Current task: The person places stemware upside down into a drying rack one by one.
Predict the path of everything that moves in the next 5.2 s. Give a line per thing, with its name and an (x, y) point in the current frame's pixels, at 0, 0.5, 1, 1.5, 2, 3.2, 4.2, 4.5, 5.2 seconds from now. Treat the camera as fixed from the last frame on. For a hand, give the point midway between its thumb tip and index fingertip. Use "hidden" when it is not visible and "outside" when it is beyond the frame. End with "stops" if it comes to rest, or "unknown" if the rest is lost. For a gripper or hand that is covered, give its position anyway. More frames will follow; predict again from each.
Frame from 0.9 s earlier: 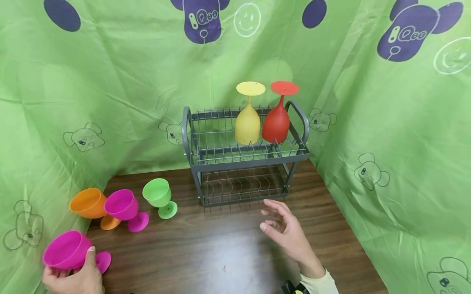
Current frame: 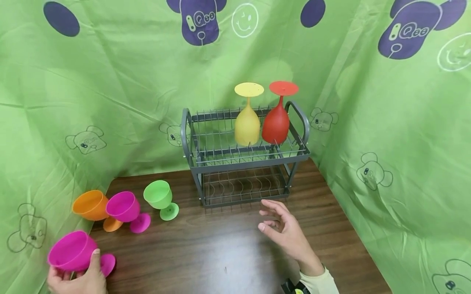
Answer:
magenta plastic goblet: (77, 254) (93, 243) (127, 229) (179, 224) (208, 225) (219, 231) (215, 213) stops
left hand: (73, 259) (86, 246) (122, 232) (175, 227) (209, 227) (219, 234) (204, 222) (202, 217) (207, 219)
right hand: (260, 215) (254, 213) (249, 214) (242, 216) (236, 221) (230, 229) (238, 218) (236, 220) (234, 223)

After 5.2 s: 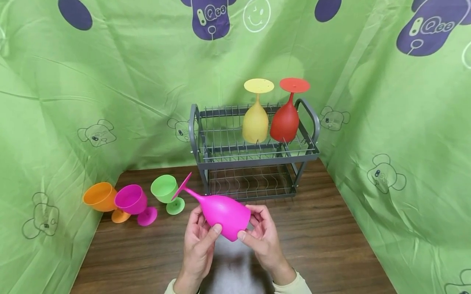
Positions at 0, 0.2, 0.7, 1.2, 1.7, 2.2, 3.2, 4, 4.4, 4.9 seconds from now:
magenta plastic goblet: (219, 212) (219, 212) (218, 210) (204, 189) (202, 166) (204, 136) (222, 115) (226, 121) stops
left hand: (213, 216) (213, 216) (213, 214) (198, 193) (195, 167) (197, 134) (218, 113) (220, 120) stops
right hand: (240, 221) (240, 222) (240, 220) (263, 202) (280, 181) (301, 162) (308, 137) (309, 141) stops

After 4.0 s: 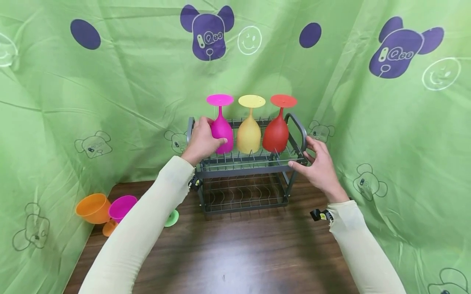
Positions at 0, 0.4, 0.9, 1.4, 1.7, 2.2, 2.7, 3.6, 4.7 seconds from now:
green plastic goblet: (172, 217) (172, 217) (172, 217) (172, 217) (172, 217) (172, 217) (172, 217) (172, 217) (160, 203)
left hand: (217, 131) (217, 132) (217, 131) (216, 128) (211, 127) (181, 144) (156, 184) (150, 208) (154, 208)
right hand: (298, 149) (298, 150) (298, 149) (299, 150) (298, 150) (299, 150) (299, 150) (299, 151) (303, 177)

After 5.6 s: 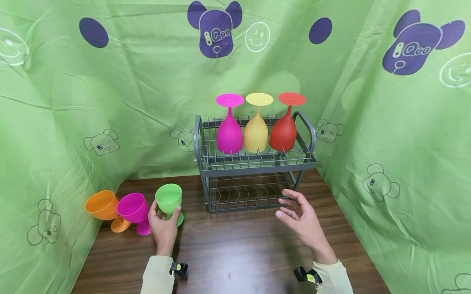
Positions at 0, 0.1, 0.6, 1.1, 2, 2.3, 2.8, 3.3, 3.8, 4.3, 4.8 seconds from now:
green plastic goblet: (170, 201) (171, 200) (191, 205) (218, 221) (233, 238) (230, 236) (228, 230) (232, 216) (235, 217) (231, 218) (227, 219)
left hand: (164, 205) (166, 204) (180, 214) (210, 229) (228, 242) (227, 242) (226, 239) (220, 232) (214, 223) (219, 222) (219, 222)
right hand: (281, 204) (281, 204) (278, 206) (256, 220) (238, 233) (238, 234) (239, 230) (250, 221) (250, 224) (245, 228) (245, 228)

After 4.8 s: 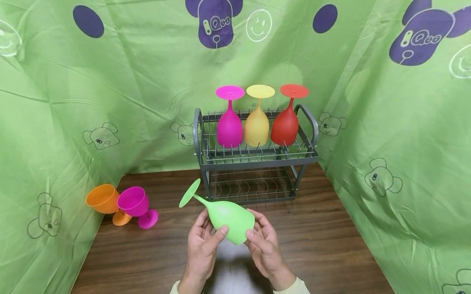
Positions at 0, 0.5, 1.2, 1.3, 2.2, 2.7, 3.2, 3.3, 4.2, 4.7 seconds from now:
green plastic goblet: (225, 218) (225, 215) (232, 209) (234, 208) (250, 197) (259, 187) (265, 179) (267, 179) (274, 183) (274, 183)
left hand: (219, 218) (221, 216) (233, 210) (235, 209) (249, 198) (258, 186) (265, 178) (266, 178) (274, 182) (273, 184)
right hand: (245, 223) (261, 211) (304, 171) (308, 165) (309, 144) stops

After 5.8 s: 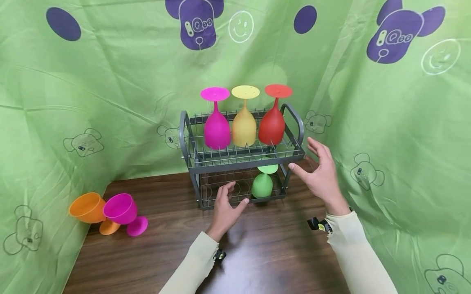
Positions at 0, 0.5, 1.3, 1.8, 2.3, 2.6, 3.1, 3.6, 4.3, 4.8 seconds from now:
magenta plastic goblet: (124, 212) (124, 212) (124, 212) (124, 212) (123, 212) (123, 212) (124, 212) (146, 217) (179, 219) (190, 224)
left hand: (241, 191) (225, 196) (160, 212) (121, 224) (116, 220) (118, 217) (120, 217) (140, 220) (174, 224) (189, 228)
right hand: (300, 151) (297, 169) (269, 197) (256, 210) (248, 218) (247, 220) (245, 225) (244, 224) (240, 220) (231, 221)

